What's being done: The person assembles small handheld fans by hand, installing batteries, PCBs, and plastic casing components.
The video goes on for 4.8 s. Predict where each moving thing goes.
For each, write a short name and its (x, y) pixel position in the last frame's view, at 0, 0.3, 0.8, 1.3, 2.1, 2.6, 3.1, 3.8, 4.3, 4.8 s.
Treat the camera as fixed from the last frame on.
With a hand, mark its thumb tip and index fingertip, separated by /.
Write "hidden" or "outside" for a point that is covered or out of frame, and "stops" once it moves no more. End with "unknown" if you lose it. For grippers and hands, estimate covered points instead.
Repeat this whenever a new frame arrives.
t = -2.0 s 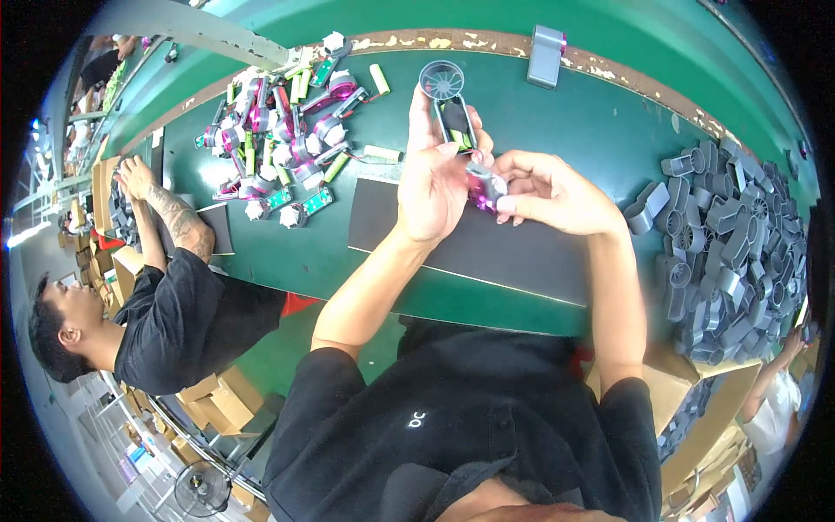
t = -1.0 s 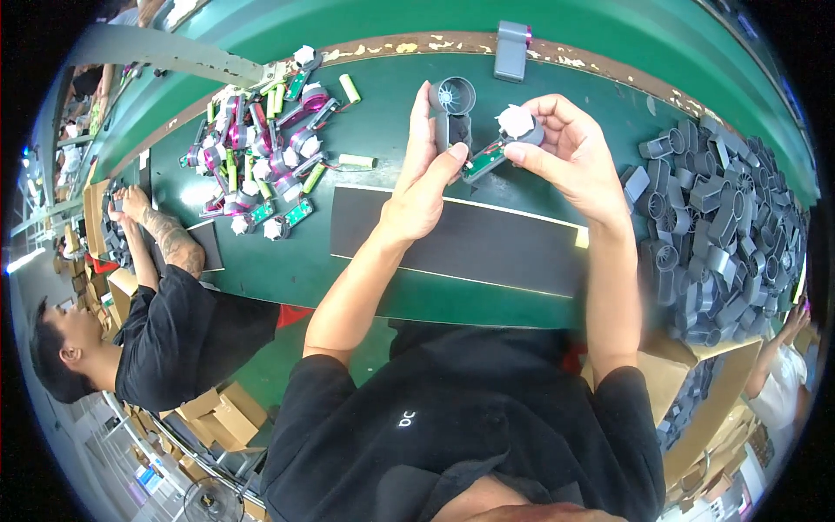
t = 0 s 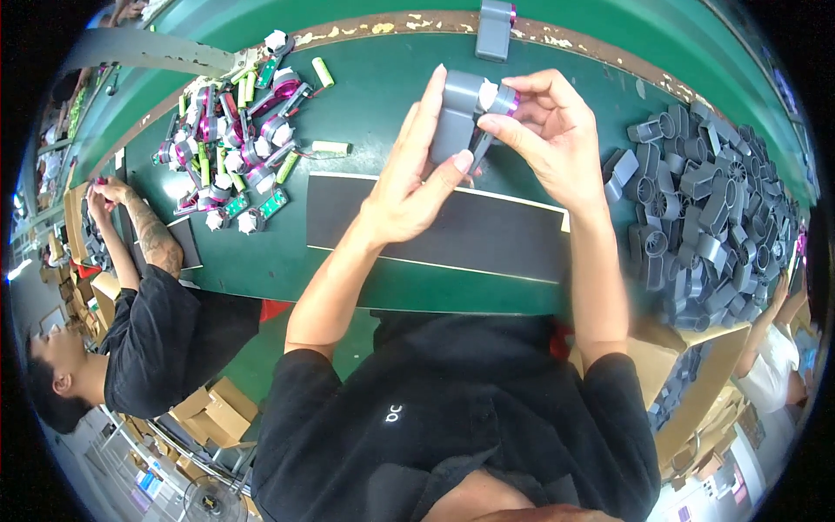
grey fan casing: (455, 115) (459, 117) (496, 156) (499, 161) (391, 86) (420, 62) outside outside outside hidden
pink fan front with wired battery: (491, 115) (489, 115) (514, 174) (457, 125) (386, 76) (414, 51) outside outside outside hidden
pink fan front with wired battery: (280, 121) (280, 121) (280, 121) (280, 121) (280, 121) (280, 121) hidden hidden hidden (337, 143)
left hand: (464, 155)/(434, 72) (467, 156)/(436, 72) (497, 201)/(504, 132) (505, 187)/(495, 139) (397, 89)/(402, 76) (424, 69)/(410, 59) outside (369, 52)/(362, 12) (338, 109)/(343, 88) (411, 134)/(416, 85)
right hand: (486, 122)/(503, 87) (479, 122)/(494, 86) (519, 100)/(502, 112) (509, 87)/(511, 120) (511, 77)/(491, 97) (494, 86)/(497, 105) (470, 105)/(481, 110) (469, 108)/(482, 110) (461, 115)/(470, 116) (471, 126)/(475, 106)

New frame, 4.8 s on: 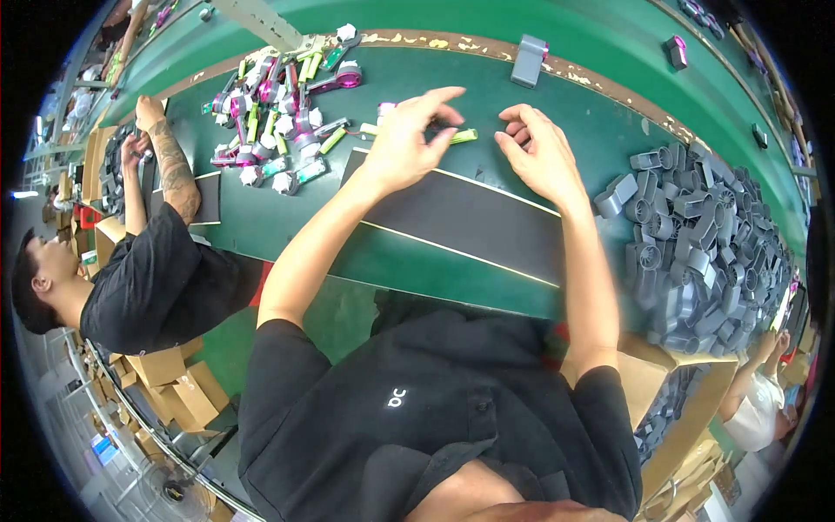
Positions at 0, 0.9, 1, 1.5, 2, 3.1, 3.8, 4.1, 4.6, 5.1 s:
pink fan front with wired battery: (395, 117) (411, 108) (449, 103) (643, 166) (718, 201) (618, 103) (601, 49) (653, 59) (652, 62) (637, 73)
grey fan casing: (616, 196) (616, 196) (616, 196) (616, 196) (618, 197) (501, 120) (508, 123) (476, 126) (471, 157) (485, 128)
left hand: (450, 133)/(463, 92) (358, 133)/(366, 92) (352, 134)/(361, 108) (551, 138)/(560, 129) (623, 174)/(607, 154) (507, 101)/(540, 95) (517, 116)/(526, 112) (484, 141)/(471, 87) (493, 134)/(455, 139) (486, 140)/(464, 112)
right hand: (501, 136)/(507, 121) (413, 109)/(402, 89) (450, 113)/(447, 87) (629, 167)/(637, 145) (699, 201)/(715, 173) (665, 168)/(684, 107) (669, 104)/(645, 66) (623, 97)/(607, 54) (668, 103)/(647, 60) (667, 117)/(647, 71)

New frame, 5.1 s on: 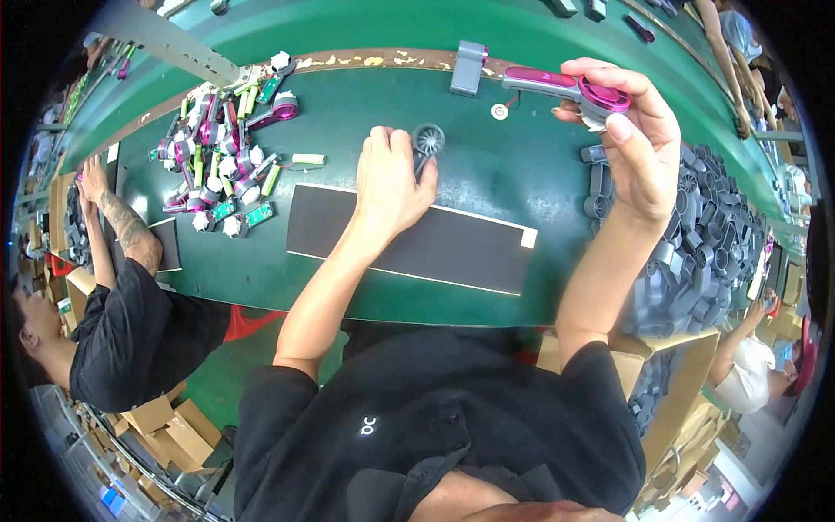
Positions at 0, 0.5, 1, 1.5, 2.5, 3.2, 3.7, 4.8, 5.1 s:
pink fan front with wired battery: (571, 90) (575, 103) (588, 69) (561, 102) (495, 153) (477, 207) (463, 180) (447, 182) (443, 183)
grey fan casing: (425, 147) (436, 139) (429, 136) (442, 145) (442, 144) (443, 140) (425, 123) (418, 117) (417, 116)
left hand: (429, 157)/(403, 133) (447, 126)/(455, 132) (417, 130)/(456, 130) (426, 131)/(464, 140) (448, 166)/(469, 140) (444, 187)/(433, 115) (430, 168)/(396, 92) (423, 162)/(379, 92) (419, 158)/(376, 92)
right hand: (613, 118)/(590, 71) (640, 124)/(599, 69) (639, 73)/(587, 44) (635, 110)/(577, 61) (546, 162)/(497, 128) (512, 229)/(479, 215) (482, 196)/(485, 173) (445, 154)/(451, 153) (444, 146)/(452, 149)

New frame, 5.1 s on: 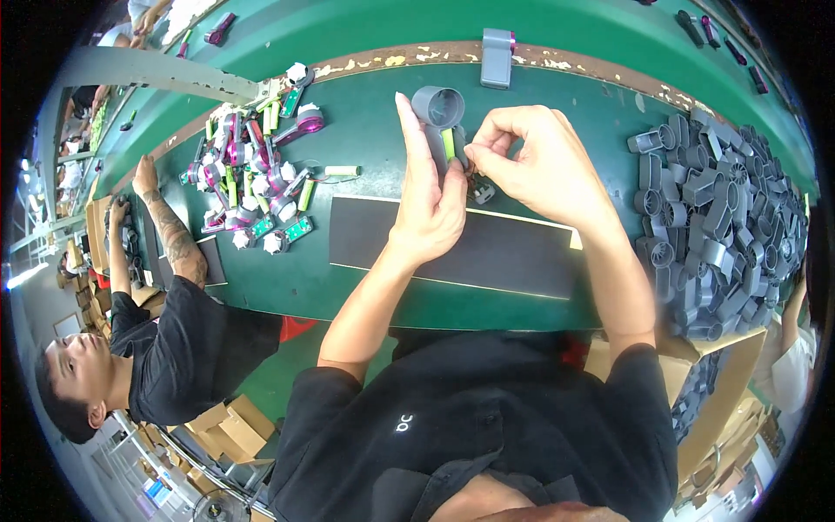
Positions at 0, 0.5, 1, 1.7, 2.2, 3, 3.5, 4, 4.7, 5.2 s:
pink fan front with wired battery: (481, 189) (476, 198) (461, 201) (480, 229) (510, 295) (530, 300) (530, 296) stops
grey fan casing: (442, 127) (451, 129) (446, 136) (486, 159) (530, 223) (540, 231) (531, 217) (527, 211) stops
small black foam pad: hidden hidden hidden (571, 265) (574, 252) (537, 257) (524, 238) (519, 230) (529, 235) (513, 222)
left hand: (454, 163)/(398, 99) (454, 165)/(415, 101) (447, 177)/(425, 115) (487, 194)/(489, 124) (517, 251)/(526, 195) (516, 263)/(521, 192) (513, 253)/(509, 181) (507, 245)/(504, 182) (512, 237)/(502, 177) (511, 229)/(505, 172)
right hand: (478, 152)/(487, 154) (461, 163)/(474, 166) (454, 159)/(470, 149) (577, 241)/(575, 215) (576, 268)/(574, 244) (542, 260)/(550, 258) (530, 245)/(535, 242) (526, 234)/(531, 232) (538, 231)/(599, 186) (514, 213)/(520, 190)

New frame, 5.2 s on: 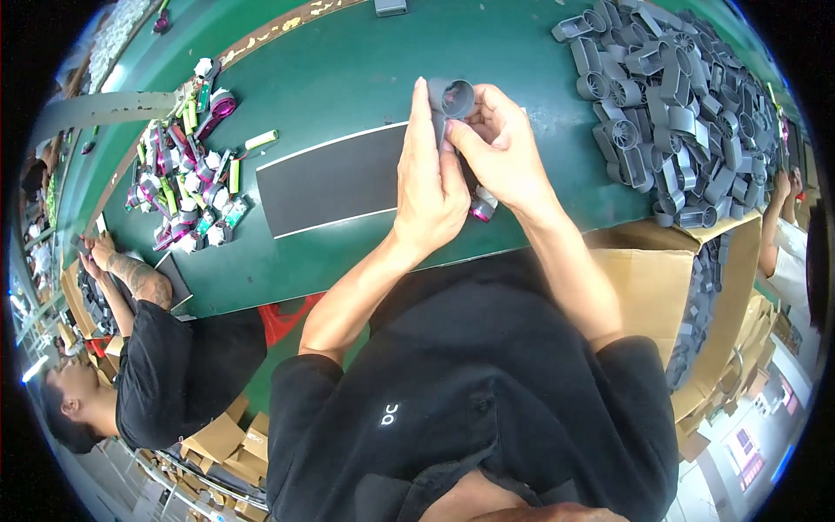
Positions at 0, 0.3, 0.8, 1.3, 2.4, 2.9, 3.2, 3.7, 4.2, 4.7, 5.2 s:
pink fan front with wired battery: (483, 204) (452, 169) (456, 164) (460, 151) (473, 114) (483, 115) (493, 134) (507, 175) (501, 164) (489, 170) (400, 86)
grey fan casing: (451, 114) (417, 97) (374, 84) (381, 93) (433, 110) (446, 115) (462, 123) (489, 146) (489, 141) (464, 160) (410, 103)
small black foam pad: (433, 123) (417, 117) (379, 102) (384, 113) hidden hidden hidden hidden hidden hidden hidden
left hand: (443, 141)/(417, 83) (421, 133)/(390, 65) (373, 122)/(378, 60) (387, 122)/(368, 66) (440, 152)/(413, 75) (452, 156)/(426, 71) (457, 164)/(447, 75) (476, 177)/(494, 119) (495, 186)/(482, 112) (491, 179)/(480, 125) (405, 108)/(425, 81)
right hand: (441, 124)/(443, 101) (479, 144)/(467, 92) (451, 189)/(449, 133) (485, 154)/(475, 105) (481, 111)/(490, 66) (483, 112)/(482, 70) (485, 98)/(482, 64) (543, 89)/(520, 87) (540, 65)/(502, 94) (451, 89)/(482, 113) outside/(465, 25)

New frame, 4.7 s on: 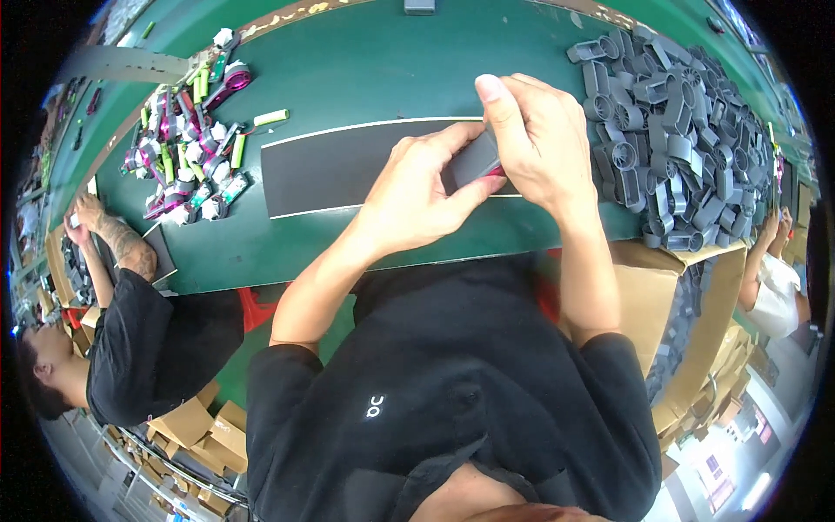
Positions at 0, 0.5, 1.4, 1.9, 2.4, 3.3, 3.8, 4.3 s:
pink fan front with wired battery: (496, 171) (423, 80) outside hidden hidden hidden hidden hidden
grey fan casing: (474, 159) (431, 98) outside hidden hidden hidden hidden hidden
pink fan front with wired battery: (232, 82) (232, 82) (232, 82) (232, 82) (247, 77) (429, 101) (485, 109) (536, 118)
grey fan casing: (592, 50) (592, 50) (592, 50) (592, 50) (592, 50) (592, 50) (600, 46) (596, 21)
left hand: (497, 180)/(492, 129) (427, 101)/(446, 79) outside (437, 38)/(433, 17) (248, 87)/(237, 65) (338, 50)/(348, 21) (583, 49)/(579, 25) (585, 30)/(569, 13)
right hand: (474, 89)/(496, 117) (571, 12)/(490, 33) (479, 34)/(481, 53) (471, 30)/(488, 48) (451, 41)/(462, 53) (435, 102)/(427, 91) (377, 108)/(371, 85) (460, 122)/(458, 110)

